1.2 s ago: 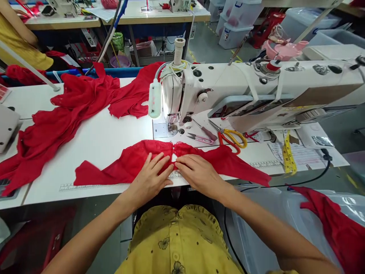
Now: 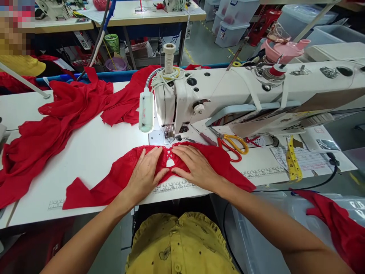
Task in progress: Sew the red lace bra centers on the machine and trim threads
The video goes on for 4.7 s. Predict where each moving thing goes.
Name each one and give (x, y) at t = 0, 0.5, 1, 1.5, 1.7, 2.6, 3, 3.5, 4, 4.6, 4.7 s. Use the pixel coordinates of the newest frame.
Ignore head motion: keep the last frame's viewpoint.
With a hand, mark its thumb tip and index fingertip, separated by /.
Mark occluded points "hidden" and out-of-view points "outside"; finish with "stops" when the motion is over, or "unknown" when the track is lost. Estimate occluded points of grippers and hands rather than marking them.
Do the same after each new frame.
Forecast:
left hand: (167, 168)/(164, 149) (167, 168)/(166, 150) (166, 150)/(162, 152) (171, 167)/(176, 157) (168, 167)/(175, 158) (164, 163)/(163, 148) (165, 162)/(163, 147) (165, 161)/(165, 148) (165, 161)/(165, 148) (163, 150)/(159, 143) (167, 150)/(159, 142)
right hand: (173, 169)/(171, 151) (174, 168)/(170, 153) (173, 150)/(169, 148) (171, 146)/(171, 151) (171, 144)/(171, 148) (170, 165)/(171, 144) (171, 165)/(172, 143) (172, 163)/(172, 147) (172, 161)/(170, 146) (218, 140)/(211, 137) (226, 141)/(219, 138)

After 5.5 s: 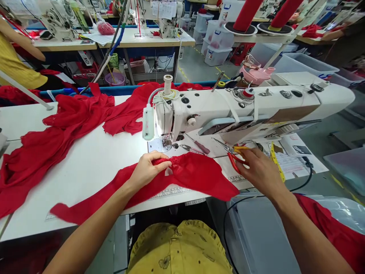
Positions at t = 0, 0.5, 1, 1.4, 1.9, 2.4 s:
red lace bra: (172, 167) (171, 166) (172, 166) (172, 165) (179, 174) (179, 176)
red and yellow scissors: (234, 153) (193, 176) (190, 174) (217, 158) (207, 183) (201, 182)
left hand: (171, 162)/(171, 165) (166, 159)/(164, 166) (168, 160)/(167, 166) (166, 160)/(167, 163) (172, 170)/(175, 177) (173, 174)/(176, 183)
right hand: (234, 159)/(233, 153) (192, 179)/(199, 173) (191, 178)/(197, 174) (213, 164)/(224, 161) (199, 191)/(207, 184) (194, 193)/(203, 186)

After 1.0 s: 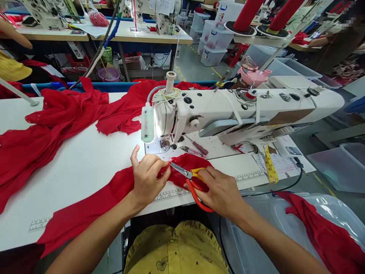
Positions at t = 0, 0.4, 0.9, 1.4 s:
red lace bra: (172, 169) (172, 167) (179, 177) (179, 179)
red and yellow scissors: (193, 180) (221, 161) (212, 190) (205, 188)
left hand: (167, 162)/(166, 168) (165, 162)/(167, 165) (171, 173)/(175, 181) (172, 177)/(175, 186)
right hand: (191, 180)/(197, 176) (213, 166)/(223, 163) (200, 194)/(207, 187) (195, 197)/(202, 188)

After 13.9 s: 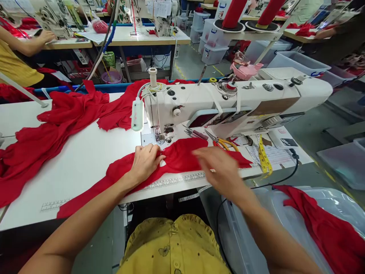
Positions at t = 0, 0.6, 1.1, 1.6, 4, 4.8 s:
left hand: (163, 154)/(158, 152) (156, 168)/(164, 157) (164, 175)/(167, 161) (163, 173)/(167, 161) (161, 154)/(163, 145) (154, 150)/(155, 147)
right hand: (201, 156)/(193, 151) (166, 154)/(161, 154) (164, 147)/(164, 150) (163, 148)/(166, 151) (165, 166)/(166, 149) (163, 165)/(163, 144)

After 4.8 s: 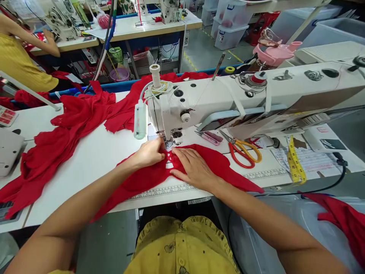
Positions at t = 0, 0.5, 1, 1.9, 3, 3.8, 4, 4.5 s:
left hand: (161, 154)/(163, 150) (164, 166)/(170, 161) (162, 166)/(169, 160) (162, 167)/(171, 160) (165, 172)/(165, 154) stops

